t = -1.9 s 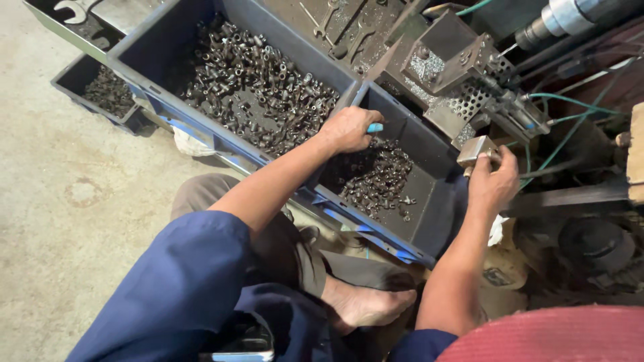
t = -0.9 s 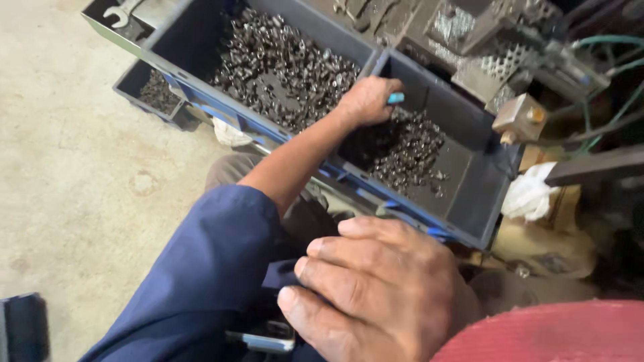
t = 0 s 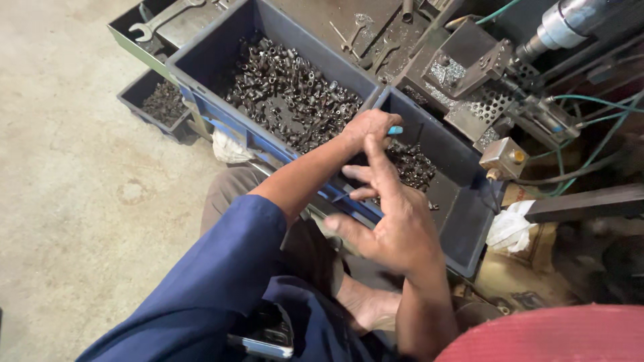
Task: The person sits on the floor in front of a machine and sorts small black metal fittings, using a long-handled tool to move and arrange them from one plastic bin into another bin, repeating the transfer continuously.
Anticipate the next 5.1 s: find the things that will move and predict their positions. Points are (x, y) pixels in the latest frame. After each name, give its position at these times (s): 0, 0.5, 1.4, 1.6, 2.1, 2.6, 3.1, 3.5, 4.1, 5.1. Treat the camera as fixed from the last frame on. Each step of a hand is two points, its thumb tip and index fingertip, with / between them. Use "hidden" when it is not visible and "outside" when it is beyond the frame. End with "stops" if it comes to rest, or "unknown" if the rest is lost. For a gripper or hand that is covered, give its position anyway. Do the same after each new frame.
blue-handled file: (399, 131) (400, 130) (320, 73) (321, 77) (321, 80) (362, 112) (434, 176) (469, 121) (500, 77) (402, 135)
small black metal fitting: hidden hidden (432, 207) (432, 210) (417, 214) (428, 207) (432, 210) (452, 208) (440, 201) (498, 104)
left hand: (389, 143)/(397, 126) (388, 139)/(400, 125) (313, 96)/(313, 95) (312, 102)/(310, 102) (312, 102)/(311, 103) (375, 140)/(374, 129) (427, 210)/(434, 196) (457, 130)/(473, 116) (478, 87)/(483, 77) (388, 140)/(399, 129)
right hand: (337, 217)/(390, 130) (443, 173)/(470, 142) (425, 206)/(445, 197) (431, 207)/(442, 199) (417, 213)/(425, 204) (423, 207)/(431, 197) (436, 214)/(439, 207) (458, 218)/(460, 212) (444, 211)/(449, 207) (508, 102)/(509, 103)

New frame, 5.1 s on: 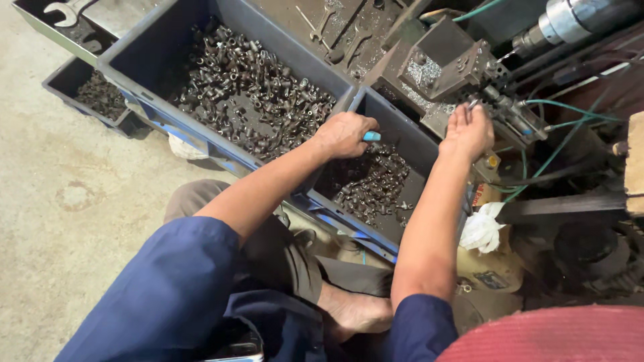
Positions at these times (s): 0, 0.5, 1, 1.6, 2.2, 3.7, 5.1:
blue-handled file: (376, 137) (376, 138) (376, 135) (376, 132) (375, 131) (301, 88) (389, 166)
left hand: (363, 142)/(373, 130) (363, 143)/(374, 131) (364, 142)/(374, 130) (362, 140)/(373, 127) (363, 139)/(366, 128) (289, 109)/(284, 112) (366, 192)/(387, 166)
right hand: (480, 102)/(481, 103) (489, 86)/(486, 84) (479, 87)/(482, 82) (487, 160)/(500, 152) (437, 314)/(431, 298) outside (435, 223)/(444, 222)

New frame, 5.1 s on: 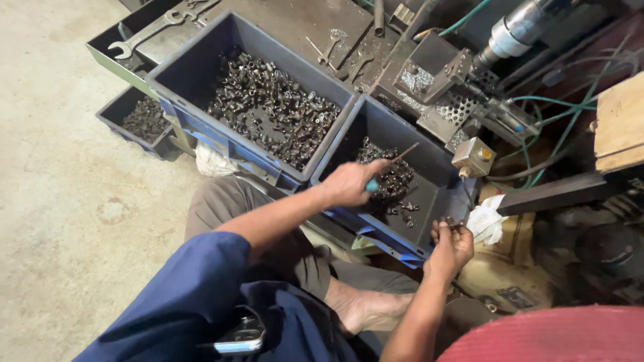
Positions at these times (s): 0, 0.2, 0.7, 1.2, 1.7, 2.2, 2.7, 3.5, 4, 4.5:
blue-handled file: (389, 163) (410, 138) (478, 94) (445, 69) (373, 140) (376, 143) (376, 142) (376, 138) (365, 114) (257, 65)
small black metal fitting: (452, 223) (445, 221) (433, 218) (430, 217) (450, 133) (466, 118) (471, 101) hidden hidden hidden
left hand: (370, 188)/(388, 163) (399, 144)/(411, 133) (464, 81)/(460, 82) (437, 84)/(439, 80) (364, 143)/(373, 135) (363, 147)/(375, 136) (363, 146)/(376, 134) (365, 143)/(378, 132) (357, 126)/(366, 112) (257, 88)/(256, 90)
right hand: (441, 222)/(450, 221) (436, 224)/(446, 217) (434, 228)/(440, 223) (436, 227)/(439, 223) (458, 130)/(458, 129) (479, 107)/(472, 105) (478, 95)/(482, 94) (475, 159)/(496, 148) (409, 206)/(436, 194) (425, 213)/(464, 210)

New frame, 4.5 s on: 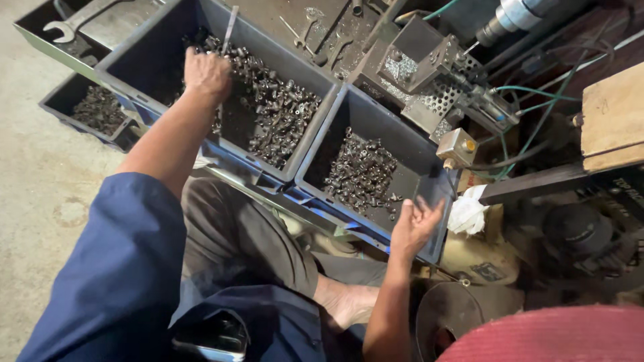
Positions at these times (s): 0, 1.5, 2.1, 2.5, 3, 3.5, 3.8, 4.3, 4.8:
blue-handled file: (225, 48) (268, 72) (406, 197) (405, 180) (386, 173) (454, 72) (461, 79) (351, 126) (360, 133)
small black metal fitting: hidden (404, 206) (410, 205) (423, 204) (433, 210) (431, 205) (427, 204) (437, 199) (448, 93)
left hand: (227, 74)/(225, 76) (291, 102)/(283, 93) (381, 223)/(398, 207) (378, 209)/(401, 179) (382, 180)/(393, 168) (433, 66)/(433, 61) (447, 69)/(446, 65) (348, 130)/(355, 120) (350, 139)/(359, 129)
right hand: (409, 204)/(446, 199) (395, 203)/(419, 194) (403, 210)/(407, 201) (411, 205)/(424, 199) (425, 209)/(436, 205) (429, 213)/(436, 209) (428, 214)/(432, 213) (440, 204)/(442, 201) (457, 87)/(452, 84)

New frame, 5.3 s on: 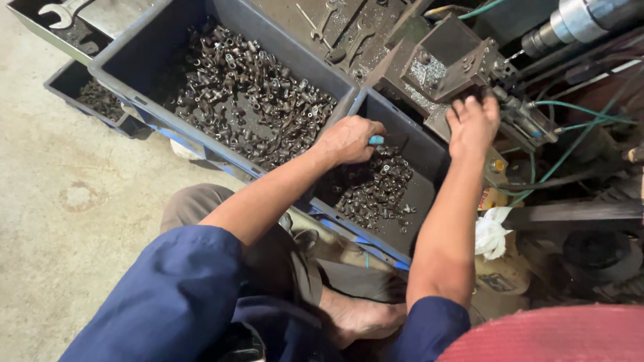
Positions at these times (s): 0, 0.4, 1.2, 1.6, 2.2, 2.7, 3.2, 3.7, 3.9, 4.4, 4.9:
blue-handled file: (379, 140) (380, 129) (287, 62) (299, 59) (399, 176) (369, 157) (369, 155) (363, 166) (360, 168) (406, 122) (501, 90)
small black metal fitting: hidden hidden hidden hidden (424, 204) (469, 236) (470, 237) (464, 236) (468, 233) (462, 221) (459, 222)
left hand: (369, 145)/(381, 133) (370, 139)/(384, 124) (279, 81)/(276, 83) (303, 100)/(305, 87) (368, 212)/(391, 192) (347, 184)/(376, 160) (351, 179)/(368, 147) (350, 179)/(365, 157) (352, 178)/(365, 159) (403, 132)/(407, 122) (482, 76)/(479, 75)
right hand: (472, 98)/(484, 84) (486, 166)/(506, 154) (420, 221)/(436, 213) (420, 218)/(433, 210) (426, 209)/(425, 199) (461, 235)/(476, 233) (461, 236)/(479, 231) (456, 234)/(469, 229) (465, 234)/(475, 230) (460, 231)/(466, 229) (457, 233)/(463, 232)

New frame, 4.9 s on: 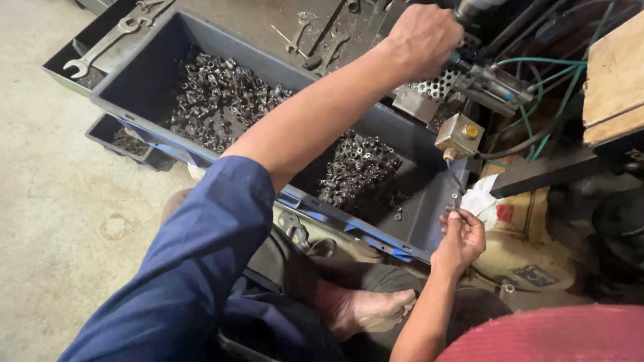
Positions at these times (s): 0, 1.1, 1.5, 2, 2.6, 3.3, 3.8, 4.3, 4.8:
blue-handled file: (457, 57) (349, 123) (351, 125) (353, 124) (351, 120) (231, 58) (216, 69) stops
small black metal fitting: (455, 202) (445, 85) (447, 69) hidden hidden hidden hidden hidden hidden
small black metal fitting: hidden hidden hidden hidden hidden hidden (407, 211) (416, 210) (401, 197)
left hand: (434, 47)/(433, 48) (345, 129)/(352, 119) (344, 132)/(354, 120) (344, 132)/(354, 119) (343, 126)/(356, 112) (229, 79)/(233, 78) (223, 95)/(222, 99) (227, 98)/(225, 100) (229, 102)/(224, 101)
right hand: (454, 214)/(460, 212) (454, 84)/(454, 81) (459, 53)/(457, 52) (459, 52)/(457, 49) (459, 135)/(480, 121) (397, 205)/(418, 193) (400, 207)/(410, 199) (405, 205)/(417, 194) (397, 201)/(410, 189)

